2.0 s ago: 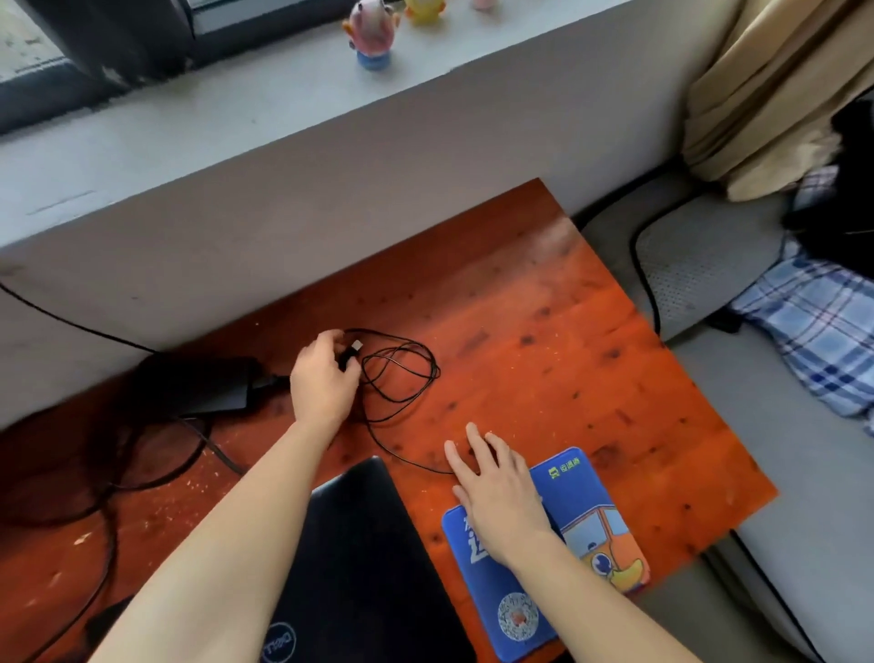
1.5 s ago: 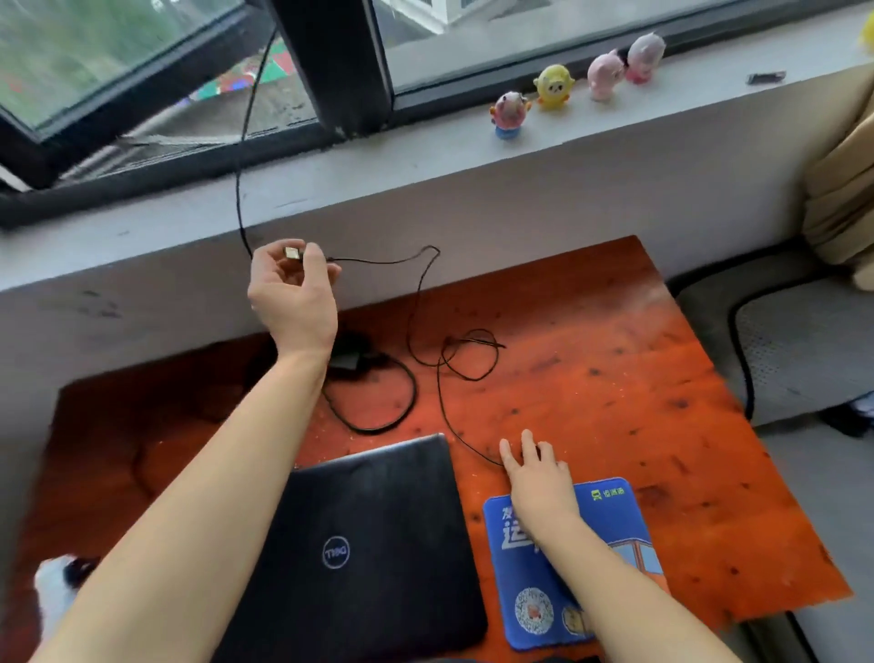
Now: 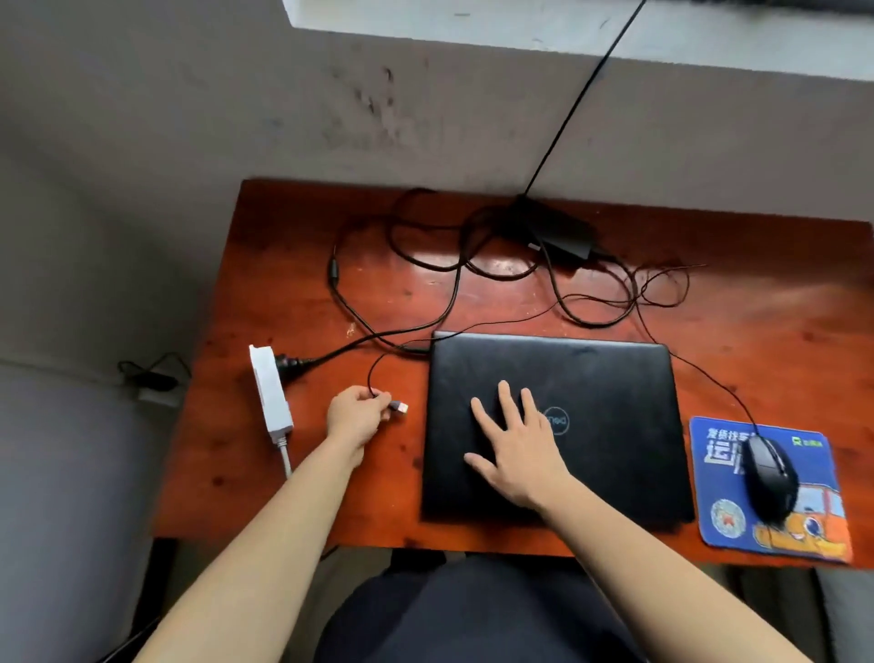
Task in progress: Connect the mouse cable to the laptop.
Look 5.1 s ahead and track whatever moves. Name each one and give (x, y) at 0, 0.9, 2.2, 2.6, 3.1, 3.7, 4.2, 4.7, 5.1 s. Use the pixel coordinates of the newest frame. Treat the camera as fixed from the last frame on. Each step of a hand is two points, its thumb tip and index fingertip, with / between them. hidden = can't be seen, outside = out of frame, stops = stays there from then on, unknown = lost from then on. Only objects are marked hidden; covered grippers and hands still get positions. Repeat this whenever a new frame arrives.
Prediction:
black mouse cable with USB plug: (393, 406) (414, 385) (414, 386) (418, 385) (418, 387) (419, 382) (404, 406) stops
left hand: (386, 398)/(386, 400) (396, 382)/(406, 383) (398, 380)/(381, 352) (405, 385)/(409, 374) (403, 389)/(409, 380) (402, 385)/(412, 373) (399, 406)/(400, 399) (402, 415)/(400, 411) (398, 408)/(400, 388)

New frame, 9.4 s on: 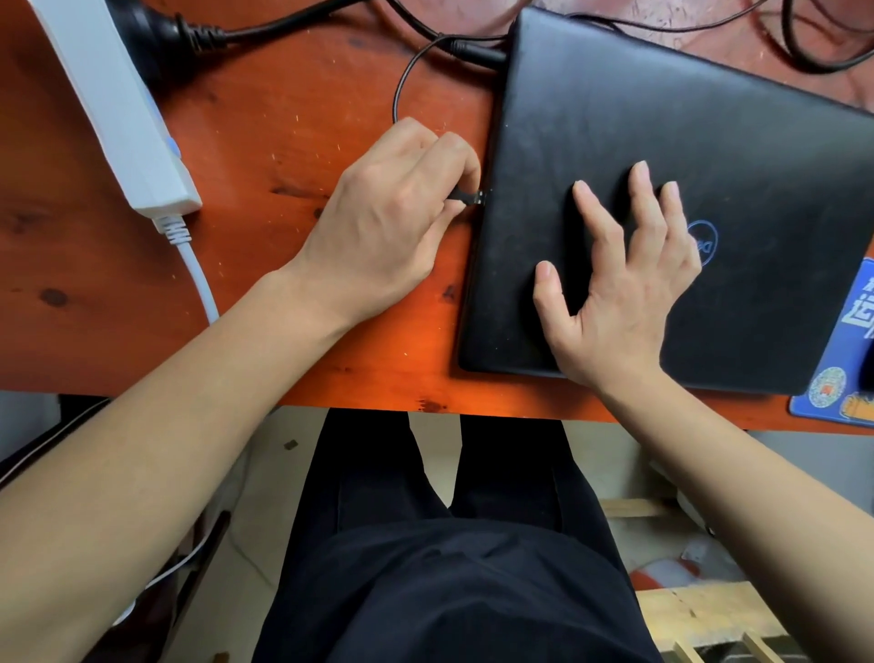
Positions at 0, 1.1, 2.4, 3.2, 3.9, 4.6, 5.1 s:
black mouse cable with USB plug: (470, 198) (461, 233) (463, 229) (466, 232) (437, 188) (456, 220) (460, 230)
left hand: (446, 198)/(455, 181) (428, 235)/(437, 230) (433, 241)/(439, 240) (420, 235)/(437, 240) (428, 194)/(436, 181) (440, 218)/(438, 198) (445, 233)/(442, 213)

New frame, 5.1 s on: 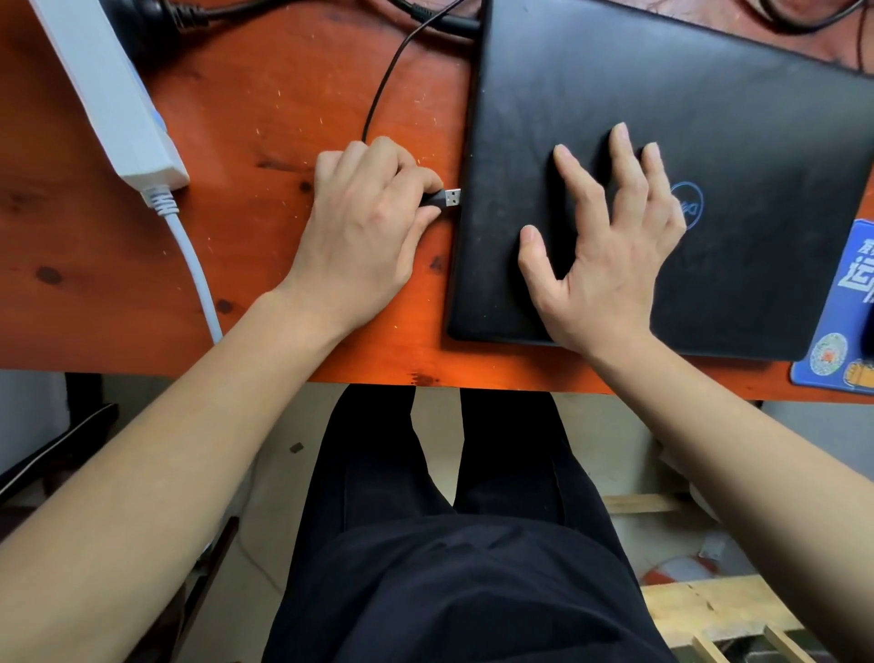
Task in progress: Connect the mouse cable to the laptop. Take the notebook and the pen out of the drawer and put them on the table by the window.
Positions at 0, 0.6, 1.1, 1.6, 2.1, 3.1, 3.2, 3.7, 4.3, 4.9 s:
left hand: (427, 199)/(425, 181) (431, 192)/(432, 178) (450, 203)/(445, 130) (408, 133)/(367, 95) (387, 222)/(245, 132) unknown
right hand: (532, 226)/(569, 152) (532, 226)/(569, 152) (533, 225)/(569, 152) (529, 227)/(564, 152) (551, 210)/(584, 74) unknown

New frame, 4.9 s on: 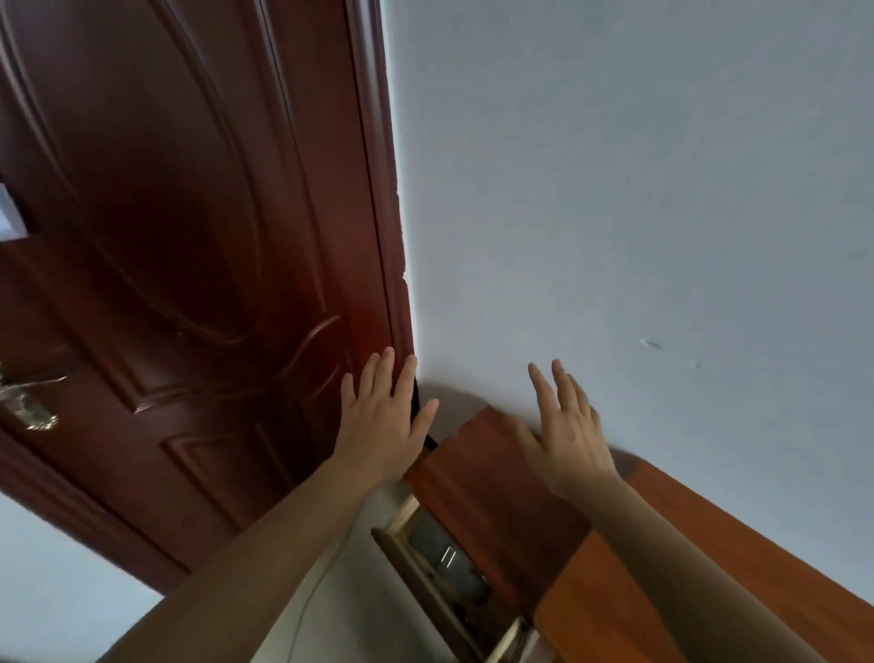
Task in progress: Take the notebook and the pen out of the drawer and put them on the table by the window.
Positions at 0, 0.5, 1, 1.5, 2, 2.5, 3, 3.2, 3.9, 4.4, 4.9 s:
dark gray ring-bound notebook: (445, 554) (445, 554) (445, 554) (445, 554) (445, 554) (443, 556) (437, 566) (423, 585) (492, 512) stops
left hand: (431, 397)/(407, 354) (426, 313)/(417, 280) (434, 385)/(445, 365) (405, 486)/(418, 473) (427, 532)/(426, 500) (427, 525)/(419, 520) (414, 519)/(407, 515) (403, 521)/(393, 541) (449, 494)/(454, 472) (444, 504)/(451, 482) (445, 505)/(451, 482)
right hand: (511, 409)/(536, 362) (482, 331)/(506, 303) (510, 421)/(543, 421) (445, 559)/(460, 567) (466, 576)/(489, 588) (469, 569)/(488, 600) (462, 593)/(461, 598) (451, 626)/(439, 620) (483, 546)/(514, 558) (450, 591)/(463, 591) (451, 594)/(456, 596)

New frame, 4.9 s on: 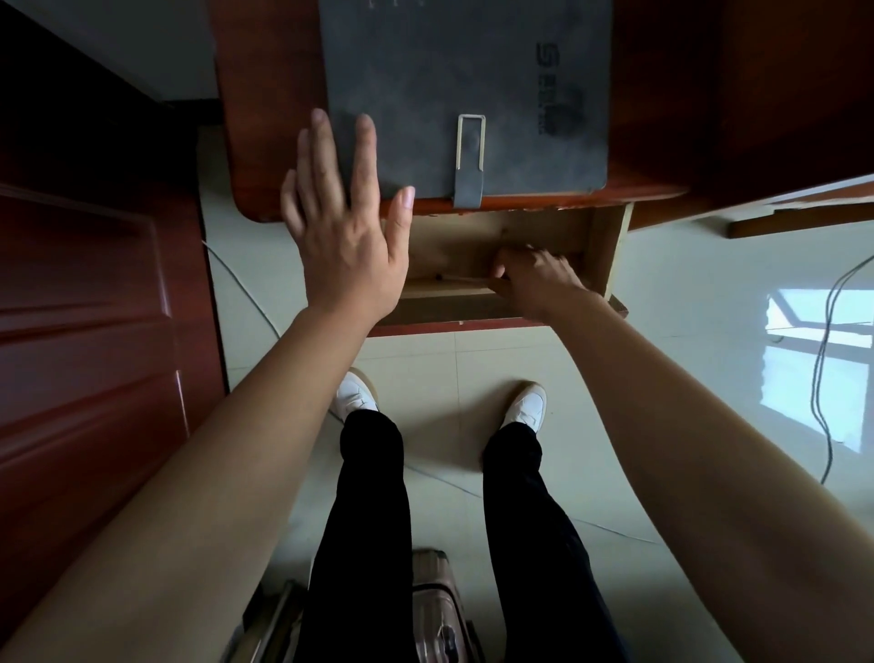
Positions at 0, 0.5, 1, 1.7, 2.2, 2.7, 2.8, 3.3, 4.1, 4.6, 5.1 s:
dark gray ring-bound notebook: (467, 93) (467, 93) (467, 93) (467, 93) (467, 93) (458, 179) (466, 209) (725, 479) hidden hidden hidden
pen with black grip: (489, 280) (585, 361) (629, 393) (611, 234) (689, 292) (735, 342) (786, 392) hidden hidden hidden hidden
wooden drawer: (462, 269) (462, 269) (473, 269) (462, 229) (454, 221) hidden hidden hidden hidden hidden hidden
left hand: (400, 184)/(355, 123) (407, 254)/(344, 203) (332, 267)/(382, 276) (379, 145)/(392, 182) (428, 47)/outside (486, 129)/(435, 59) (487, 146)/(422, 125) outside/(753, 353) unknown
right hand: (496, 276)/(497, 268) (548, 332)/(542, 335) (566, 318)/(559, 304) (528, 156)/(636, 197) (539, 205)/(525, 215) (554, 220)/(517, 220) (570, 241)/(511, 237) outside unknown

